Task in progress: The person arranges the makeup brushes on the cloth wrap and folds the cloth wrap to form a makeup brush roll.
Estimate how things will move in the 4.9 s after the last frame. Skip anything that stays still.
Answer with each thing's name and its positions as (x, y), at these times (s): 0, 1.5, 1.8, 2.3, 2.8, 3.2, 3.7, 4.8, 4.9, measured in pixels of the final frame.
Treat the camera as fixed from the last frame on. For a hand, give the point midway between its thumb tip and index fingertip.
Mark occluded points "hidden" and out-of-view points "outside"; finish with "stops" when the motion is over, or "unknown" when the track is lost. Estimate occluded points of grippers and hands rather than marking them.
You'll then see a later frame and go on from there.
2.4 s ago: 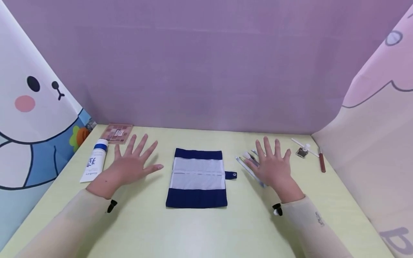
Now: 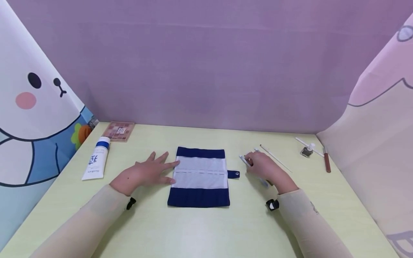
slim white makeup brush: (254, 171) (211, 148) (196, 147) (185, 147) (185, 151) (186, 151) (184, 158) (182, 168) (182, 168)
right hand: (245, 165) (209, 142) (196, 139) (185, 140) (185, 142) (186, 141) (183, 146) (182, 153) (181, 154)

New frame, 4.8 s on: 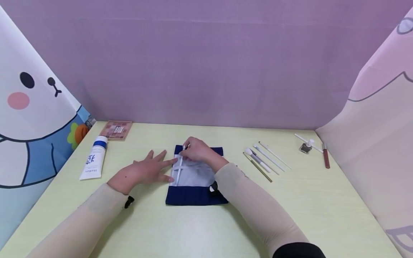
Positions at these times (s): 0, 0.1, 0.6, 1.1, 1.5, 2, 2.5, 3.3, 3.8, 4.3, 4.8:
right hand: (180, 152) (180, 153) (178, 159) (179, 160) (180, 155) (199, 139) (228, 134) (248, 155) (249, 159) stops

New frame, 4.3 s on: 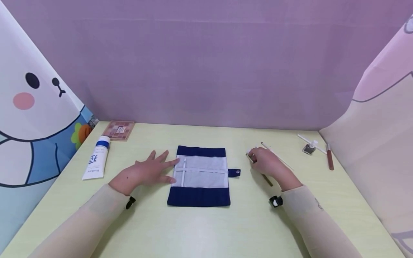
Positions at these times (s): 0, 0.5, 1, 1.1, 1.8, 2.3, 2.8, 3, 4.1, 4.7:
gold-handled makeup brush: (260, 170) (259, 170) (248, 158) (243, 157) (206, 146) (197, 147) (196, 155) (194, 157) (191, 174) (192, 174)
right hand: (250, 161) (248, 161) (240, 149) (236, 146) (206, 133) (198, 137) (195, 141) (193, 144) (189, 160) (197, 153)

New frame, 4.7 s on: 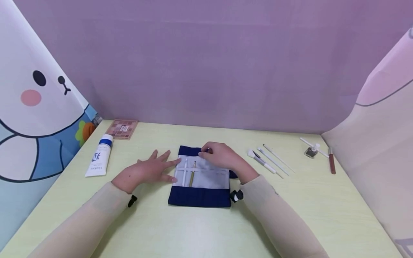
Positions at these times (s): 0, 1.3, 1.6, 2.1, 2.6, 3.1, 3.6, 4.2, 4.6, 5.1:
thick white fluffy makeup brush: (262, 162) (262, 162) (262, 162) (262, 162) (261, 162) (257, 159) (242, 151) (219, 147) (209, 149) (206, 154)
right hand: (198, 153) (253, 149) (255, 152) (255, 157) (254, 158) (250, 153) (236, 146) (217, 142) (208, 143) (203, 147)

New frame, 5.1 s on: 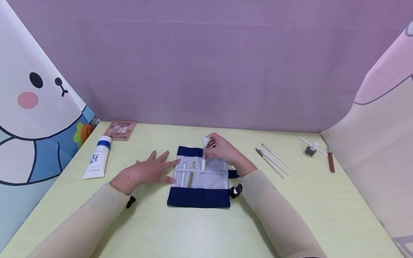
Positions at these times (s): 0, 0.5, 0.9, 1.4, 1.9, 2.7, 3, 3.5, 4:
thick white fluffy makeup brush: (205, 154) (205, 160) (204, 166) (203, 174) stops
right hand: (202, 147) (201, 152) (203, 156) (202, 163) (203, 162) (241, 139) (253, 140) (259, 147) (261, 156)

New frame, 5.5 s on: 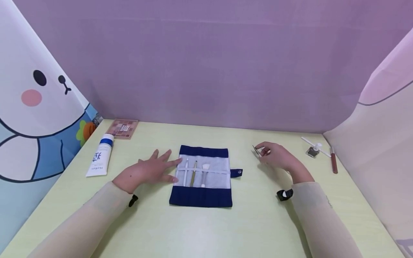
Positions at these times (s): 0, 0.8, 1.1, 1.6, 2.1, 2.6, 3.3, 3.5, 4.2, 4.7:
dark-tipped makeup brush with pale handle: (265, 161) (243, 150) (231, 148) (219, 148) (216, 151) (214, 160) (213, 171) (213, 173) stops
right hand: (257, 154) (243, 142) (233, 138) (220, 137) (215, 142) (212, 148) (212, 156) (211, 159) (214, 156) (232, 139)

